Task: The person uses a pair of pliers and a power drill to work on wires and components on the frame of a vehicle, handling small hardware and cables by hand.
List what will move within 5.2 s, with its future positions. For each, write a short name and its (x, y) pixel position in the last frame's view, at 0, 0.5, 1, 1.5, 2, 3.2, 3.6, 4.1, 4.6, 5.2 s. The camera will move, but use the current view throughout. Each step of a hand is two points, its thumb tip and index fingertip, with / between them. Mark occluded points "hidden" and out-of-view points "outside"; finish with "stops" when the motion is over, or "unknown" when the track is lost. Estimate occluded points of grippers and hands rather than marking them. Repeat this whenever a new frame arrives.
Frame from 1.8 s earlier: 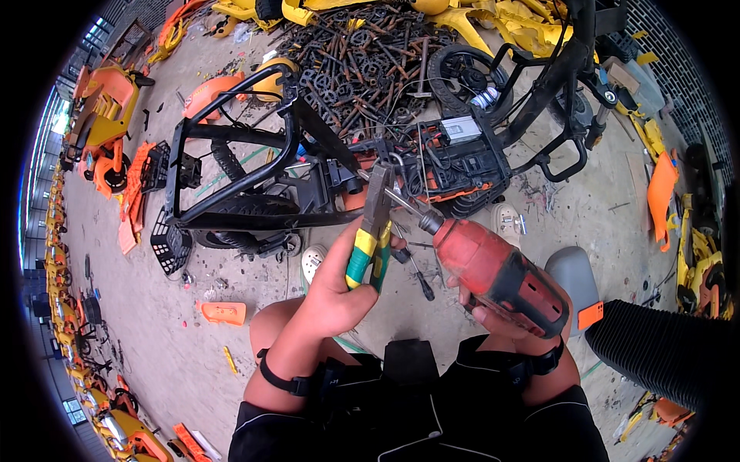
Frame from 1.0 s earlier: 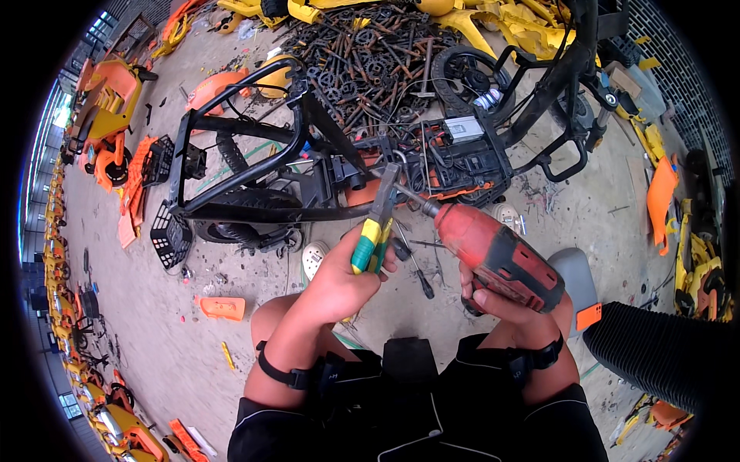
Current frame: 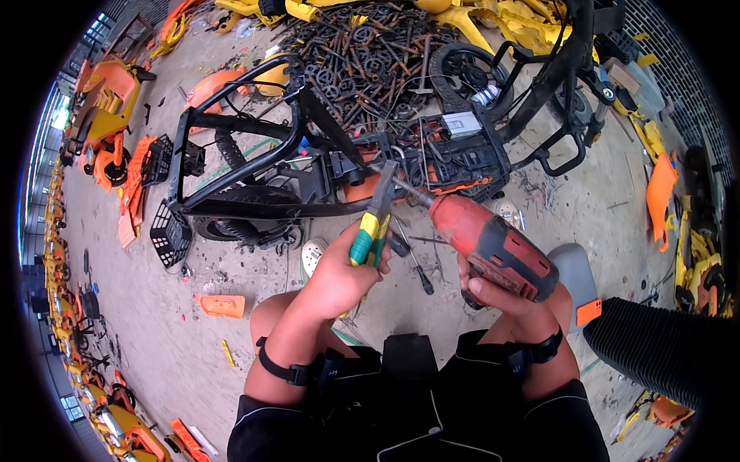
right hand: (472, 282)/(469, 262) (475, 280)/(473, 247) (477, 280)/(473, 241) (473, 281)/(472, 252) (476, 285)/(473, 250) (476, 283)/(473, 245) (471, 284)/(474, 242) (476, 283)/(473, 249) stops

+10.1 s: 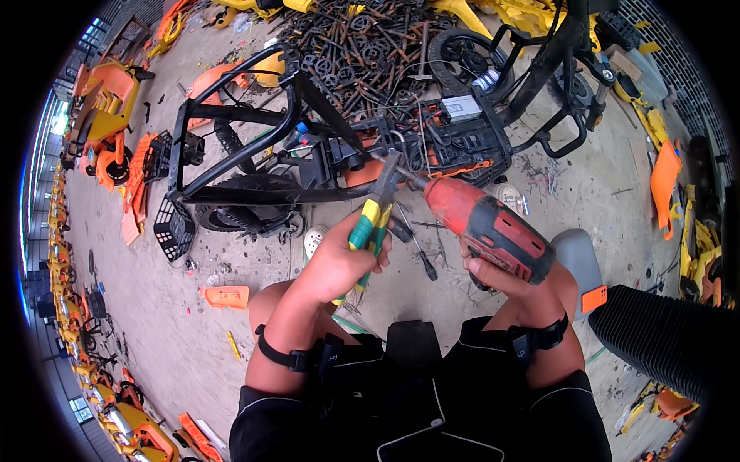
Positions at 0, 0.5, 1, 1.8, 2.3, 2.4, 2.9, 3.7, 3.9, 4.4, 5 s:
left hand: (371, 259)/(390, 225) (367, 258)/(383, 221) (370, 262)/(388, 225) (377, 270)/(397, 237) stops
right hand: (472, 267)/(473, 224) (471, 269)/(471, 232) (471, 268)/(468, 235) (463, 268)/(462, 229) (462, 268)/(460, 227) stops

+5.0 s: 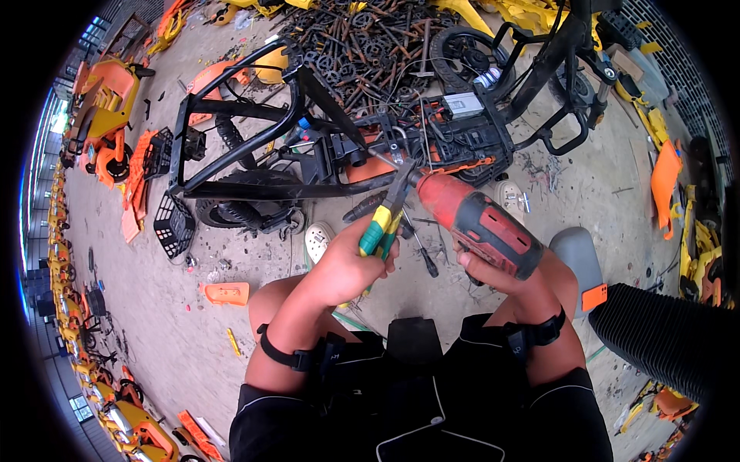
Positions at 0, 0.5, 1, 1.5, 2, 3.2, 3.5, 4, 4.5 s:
green and yellow pliers: (387, 216) (385, 216) (382, 214) (374, 207) (373, 204) stops
left hand: (380, 265)/(400, 235) (375, 268)/(398, 230) (378, 265)/(398, 226) (368, 262)/(388, 219) (367, 261)/(387, 216) (366, 253)/(382, 215) stops
right hand: (462, 261)/(459, 221) (462, 260)/(458, 224) (464, 257)/(462, 238) (464, 258)/(461, 228) (463, 257)/(460, 225) (465, 262)/(461, 218) stops

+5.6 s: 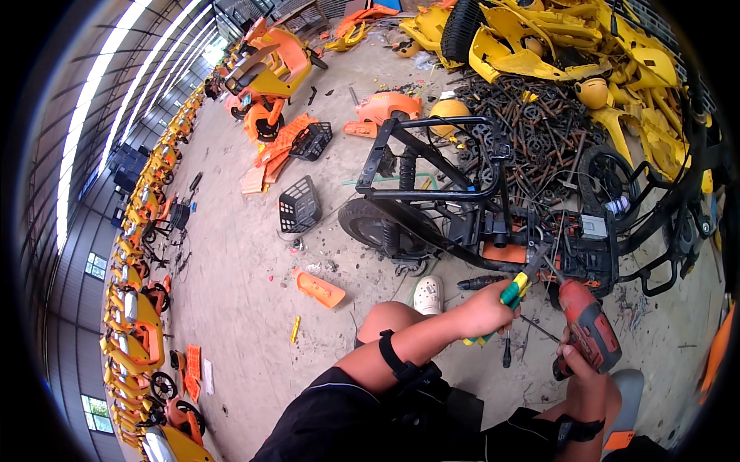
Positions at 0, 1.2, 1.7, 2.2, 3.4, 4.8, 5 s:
red and black power drill: (587, 325) (586, 329) (584, 323) (596, 323) hidden (615, 318) (605, 323)
left hand: (515, 312)/(519, 302) (512, 316)/(518, 304) (502, 315)/(520, 291) (499, 324)/(531, 285) (500, 319)/(535, 266) (488, 329)/(537, 275) (490, 323)/(526, 262)
right hand: (568, 349)/(573, 328) (566, 354)/(570, 333) (562, 347)/(569, 315) (570, 340)/(583, 309) unknown

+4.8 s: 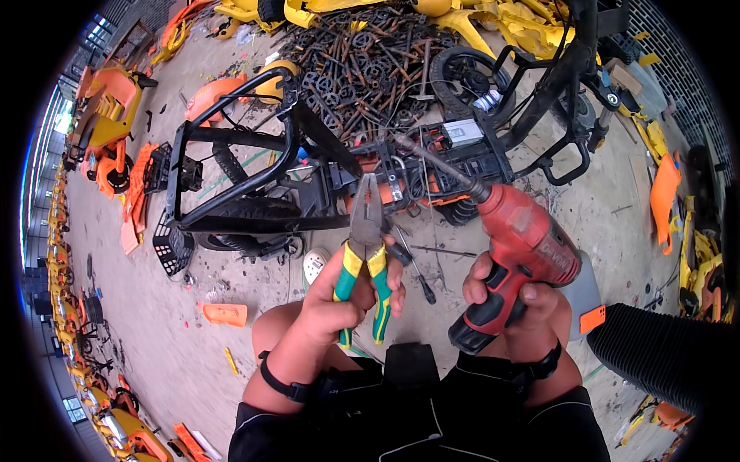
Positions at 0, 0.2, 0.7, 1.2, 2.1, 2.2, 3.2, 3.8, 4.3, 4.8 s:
green and yellow pliers: (364, 252) (354, 248) (352, 244) (347, 243) hidden hidden (337, 262) (332, 254) (356, 252) (354, 245)
red and black power drill: (523, 246) (510, 258) (506, 260) (503, 263) (493, 300) (493, 300) (506, 266) (495, 269) (473, 292) (435, 310)
left hand: (357, 322)/(389, 234) (359, 310)/(368, 223) (360, 300)/(353, 219) (352, 301)/(349, 218) unknown
right hand: (532, 296)/(488, 231) (513, 313)/(473, 245) (508, 316)/(470, 245) (503, 317)/(467, 247) (487, 336)/(495, 268) (487, 336)/(495, 268) (502, 319)/(466, 257) (486, 322)/(460, 254) (461, 316)/(458, 257) (448, 311)/(440, 261)

